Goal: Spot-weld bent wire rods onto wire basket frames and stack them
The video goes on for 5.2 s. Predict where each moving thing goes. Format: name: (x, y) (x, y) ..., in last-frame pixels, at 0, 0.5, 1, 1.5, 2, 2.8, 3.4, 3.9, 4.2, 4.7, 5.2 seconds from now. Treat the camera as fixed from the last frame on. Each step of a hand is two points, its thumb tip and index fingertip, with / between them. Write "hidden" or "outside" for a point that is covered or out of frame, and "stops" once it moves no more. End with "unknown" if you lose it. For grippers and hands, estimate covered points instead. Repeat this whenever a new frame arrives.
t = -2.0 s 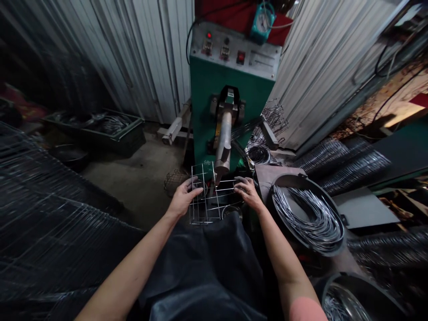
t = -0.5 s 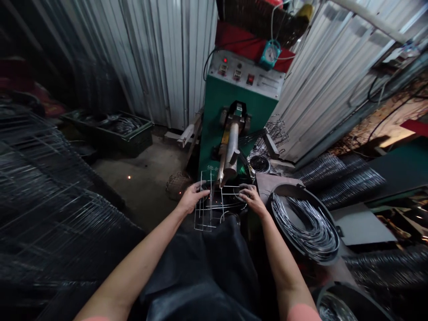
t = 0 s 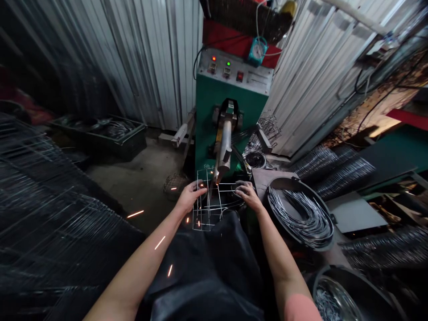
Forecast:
wire basket frame with curved rod: (214, 201) (201, 210) (201, 238) (201, 248) (213, 245) (208, 233) (210, 203) (212, 198) stops
left hand: (207, 189)/(203, 181) (180, 209)/(179, 196) (170, 230)/(173, 222) (167, 239)/(177, 239) (181, 246)/(196, 252) (204, 233)/(197, 216) (206, 197)/(201, 186) (208, 190)/(204, 182) stops
right hand: (236, 191)/(235, 193) (249, 207)/(252, 194) (254, 229)/(254, 221) (250, 252)/(252, 230) (241, 283)/(232, 282) (233, 228)/(233, 220) (224, 193)/(222, 193) (224, 186)/(223, 187) (224, 185)/(223, 186) (224, 184)/(223, 186) (225, 189)/(227, 192)

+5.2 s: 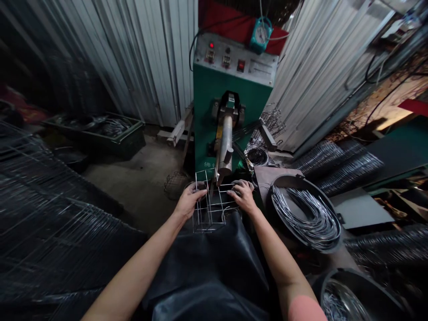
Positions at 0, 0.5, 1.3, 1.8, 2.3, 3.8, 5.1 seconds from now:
wire basket frame with curved rod: (214, 202) (213, 195) (214, 195) (213, 196) (213, 198) (193, 250) (205, 281)
left hand: (208, 190)/(204, 184) (207, 188)/(198, 186) (207, 183)/(199, 181) (207, 184)/(200, 182) (208, 188)/(199, 186) (158, 218)/(152, 193) (205, 198)/(202, 195)
right hand: (226, 190)/(229, 193) (226, 188)/(227, 190) (225, 183)/(228, 185) (225, 183)/(228, 185) (228, 185)/(228, 182) (221, 230)/(223, 219) (229, 196)/(224, 193)

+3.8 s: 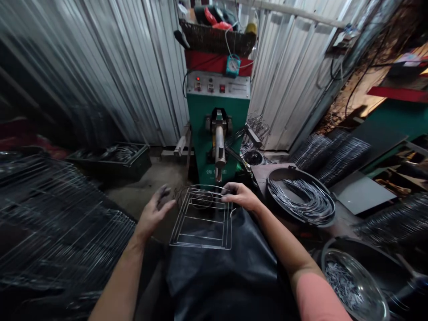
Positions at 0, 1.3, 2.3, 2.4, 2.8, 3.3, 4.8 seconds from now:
wire basket frame with curved rod: (204, 217) (217, 249) (221, 248) (223, 249) (223, 247) (223, 246) (223, 243)
left hand: (176, 203)/(169, 187) (208, 187)/(206, 187) (210, 184)/(212, 185) (210, 185)/(211, 187) (210, 184)/(212, 185) (210, 183)/(211, 186) (207, 184)/(208, 181)
right hand: (221, 200)/(223, 196) (227, 186)/(224, 185) (228, 186)/(224, 182) (228, 186)/(224, 183) (228, 184)/(224, 181) (231, 186)/(225, 182) (234, 184)/(231, 183)

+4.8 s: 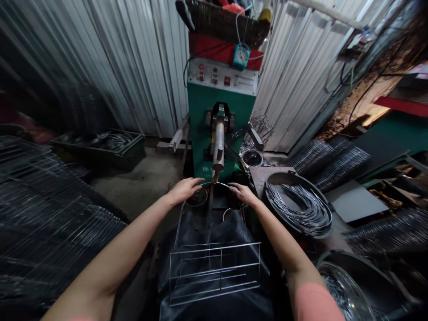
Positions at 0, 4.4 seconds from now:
wire basket frame with curved rod: (214, 251) (304, 193)
left hand: (201, 186)/(203, 182) (168, 232)/(177, 234)
right hand: (231, 187)/(228, 185) (291, 225)/(293, 221)

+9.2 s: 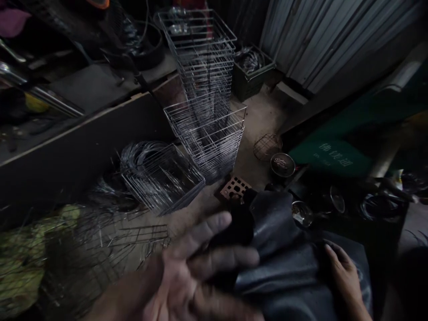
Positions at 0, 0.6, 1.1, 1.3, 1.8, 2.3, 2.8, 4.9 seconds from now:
left hand: (175, 215)/(219, 202) (195, 206)/(214, 197) (206, 217)/(225, 204) (213, 215)/(229, 203) (218, 215)/(234, 204) (217, 213)/(232, 203) (222, 214)/(238, 203) unknown
right hand: (324, 247)/(322, 243) (244, 268)/(247, 222) (239, 270)/(247, 228) (240, 271)/(246, 230) (242, 269)/(248, 226) (246, 272)/(253, 235) (249, 262)/(255, 227) (350, 318)/(361, 308)

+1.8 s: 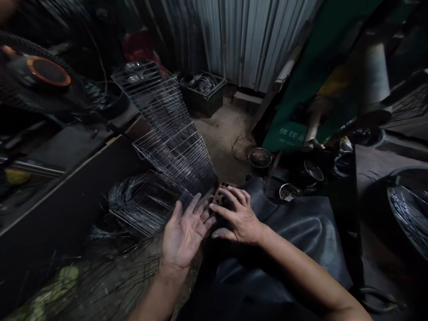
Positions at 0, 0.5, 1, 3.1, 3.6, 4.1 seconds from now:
right hand: (212, 235)/(210, 203) (217, 238)/(216, 208) (218, 230)/(217, 203) (328, 254)/(334, 242) (330, 257)/(332, 245) (317, 258)/(331, 242)

